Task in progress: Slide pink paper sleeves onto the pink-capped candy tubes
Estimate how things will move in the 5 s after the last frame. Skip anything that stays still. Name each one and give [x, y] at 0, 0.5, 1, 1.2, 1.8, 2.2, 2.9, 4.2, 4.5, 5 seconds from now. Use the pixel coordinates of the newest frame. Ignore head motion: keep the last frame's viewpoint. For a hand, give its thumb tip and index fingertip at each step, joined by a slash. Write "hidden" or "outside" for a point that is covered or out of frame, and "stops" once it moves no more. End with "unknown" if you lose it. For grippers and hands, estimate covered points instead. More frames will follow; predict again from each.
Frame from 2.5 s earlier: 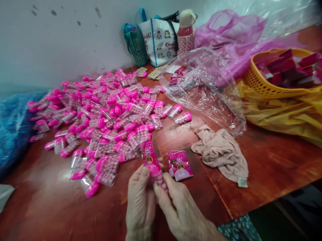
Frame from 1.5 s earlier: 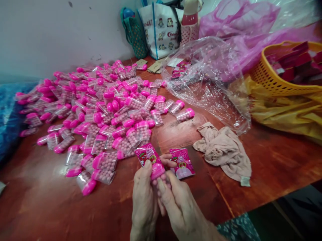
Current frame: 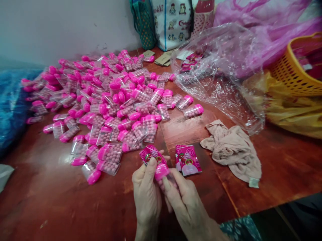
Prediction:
pink-capped candy tube: [165, 177] [160, 173] [179, 189] [168, 177] [157, 186] [156, 187] [172, 174] [200, 168] [169, 194] [162, 188]
pink printed sleeve: [152, 158] [150, 147] [183, 153] [181, 156] [157, 159] [157, 159] [157, 159] [157, 159] [157, 159] [149, 174]
left hand: [157, 158]/[163, 155] [155, 163]/[163, 159] [181, 176]/[186, 167] [161, 167]/[167, 156] [152, 165]/[159, 165] [149, 174]/[157, 169] [166, 168]/[163, 152] [145, 176]/[142, 165] [144, 169]/[140, 159] [148, 167]/[147, 166]
right hand: [165, 180]/[157, 182] [170, 179]/[165, 172] [189, 153]/[189, 166] [189, 153]/[184, 162] [145, 221]/[154, 167] [158, 187]/[156, 166] [168, 182]/[167, 156] [195, 168]/[193, 150] [166, 204]/[163, 189] [161, 189]/[161, 176]

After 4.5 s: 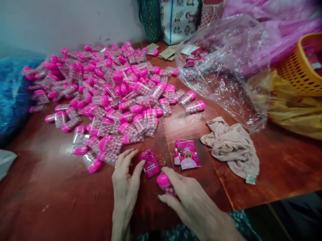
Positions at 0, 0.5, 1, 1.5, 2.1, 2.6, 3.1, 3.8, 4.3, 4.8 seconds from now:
pink-capped candy tube: [167, 185] [160, 180] [159, 194] stops
pink printed sleeve: [150, 163] [149, 165] [138, 166] [145, 176] [135, 179] [141, 178] [147, 170] [144, 184] [143, 181] [139, 196]
left hand: [143, 161]/[139, 151] [147, 159]/[146, 159] [132, 165]/[127, 165] [128, 171]/[128, 177] [121, 176]/[129, 176] [125, 198]/[135, 187] [135, 171]/[144, 186] [131, 176]/[131, 190] [141, 178]/[141, 168] [115, 172]/[125, 159]
right hand: [163, 195]/[161, 180] [159, 181]/[160, 169] [149, 179]/[151, 174] [160, 182]/[152, 185] [151, 191]/[140, 194] [154, 184]/[152, 185] [163, 170]/[161, 172] [165, 175]/[160, 181] [159, 170]/[156, 178] [148, 172]/[147, 183]

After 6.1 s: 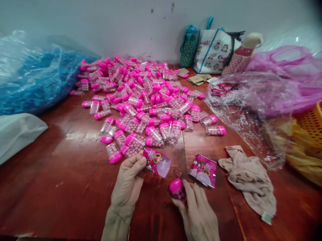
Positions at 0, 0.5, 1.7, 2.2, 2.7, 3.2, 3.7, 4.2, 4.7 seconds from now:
pink-capped candy tube: [178, 191] [194, 188] [183, 182] [182, 183] [177, 184] [178, 180] [178, 184] [178, 176] [177, 178]
pink printed sleeve: [156, 162] [162, 162] [170, 158] [171, 159] [170, 160] [175, 158] [183, 162] [189, 158] [194, 164]
left hand: [147, 159]/[145, 161] [154, 158]/[152, 162] [177, 168]/[176, 167] [175, 174]/[177, 168] [182, 175]/[185, 168] [181, 172]/[185, 165] [183, 177]/[185, 175] [187, 178]/[181, 168] [189, 183]/[179, 159]
right hand: [174, 201]/[181, 181] [184, 191]/[188, 174] [173, 185]/[173, 183] [173, 187]/[171, 185] [169, 187]/[167, 180] [170, 180]/[168, 173] [187, 175]/[187, 170] [184, 169]/[182, 176] [180, 170]/[179, 178]

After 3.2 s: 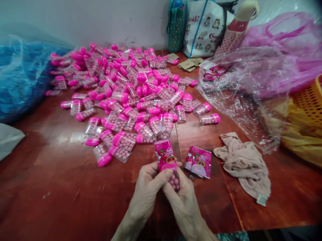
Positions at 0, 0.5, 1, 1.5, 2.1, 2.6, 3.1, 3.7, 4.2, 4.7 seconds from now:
pink-capped candy tube: [172, 177] [171, 181] [172, 173] [170, 175] [167, 173] [179, 173] [176, 174] [170, 173] [174, 182] [169, 169]
pink printed sleeve: [166, 155] [174, 158] [181, 153] [187, 159] [175, 151] [193, 159] [195, 162] [189, 162] [181, 162] [165, 153]
beige cloth rag: [244, 163] [244, 163] [244, 163] [244, 163] [236, 153] [245, 163] stops
left hand: [173, 170]/[177, 161] [175, 174]/[178, 171] [179, 175]/[173, 165] [181, 180]/[171, 154] [170, 170]/[167, 165] [184, 177]/[179, 173] [186, 184]/[183, 173] [182, 178]/[177, 172] [170, 173]/[178, 163] [163, 151]/[172, 155]
right hand: [162, 178]/[160, 171] [178, 172]/[179, 166] [176, 166]/[174, 173] [171, 167]/[172, 175] [239, 151]/[274, 142] [190, 169]/[190, 156] [181, 166]/[180, 172] [172, 170]/[171, 165] [175, 168]/[172, 175] [166, 180]/[163, 175]

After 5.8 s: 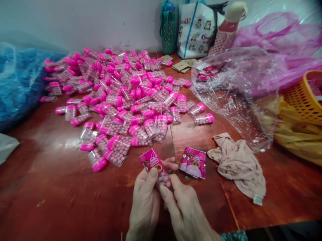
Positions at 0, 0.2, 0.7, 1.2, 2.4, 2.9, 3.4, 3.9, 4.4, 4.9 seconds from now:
beige cloth rag: [239, 163] [239, 163] [239, 163] [239, 163] hidden [234, 151] [241, 161] [246, 162] [246, 168] [246, 168]
left hand: [157, 167]/[166, 165] [164, 172]/[175, 173] [153, 169]/[169, 171] [161, 175]/[174, 176] unknown
right hand: [162, 189]/[158, 187] [166, 188]/[159, 180] [155, 191]/[152, 192] [158, 187]/[160, 201] unknown

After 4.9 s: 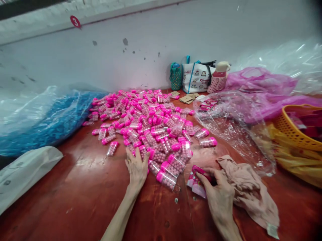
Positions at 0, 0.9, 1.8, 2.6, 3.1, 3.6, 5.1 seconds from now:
pink printed sleeve: [200, 181] [199, 177] [195, 173] [186, 169] [195, 170] [196, 172] [190, 173]
left hand: [147, 152]/[138, 147] [199, 178]/[197, 167] [190, 168]/[189, 177] [186, 166]/[181, 170] [192, 170]/[191, 166] [191, 169]/[187, 168] [184, 163]/[185, 167]
right hand: [200, 172]/[202, 170] [205, 170]/[203, 177] [206, 174]/[204, 180] [218, 174]/[216, 164] [200, 176]/[198, 185] [192, 178]/[197, 191] [203, 177]/[197, 171]

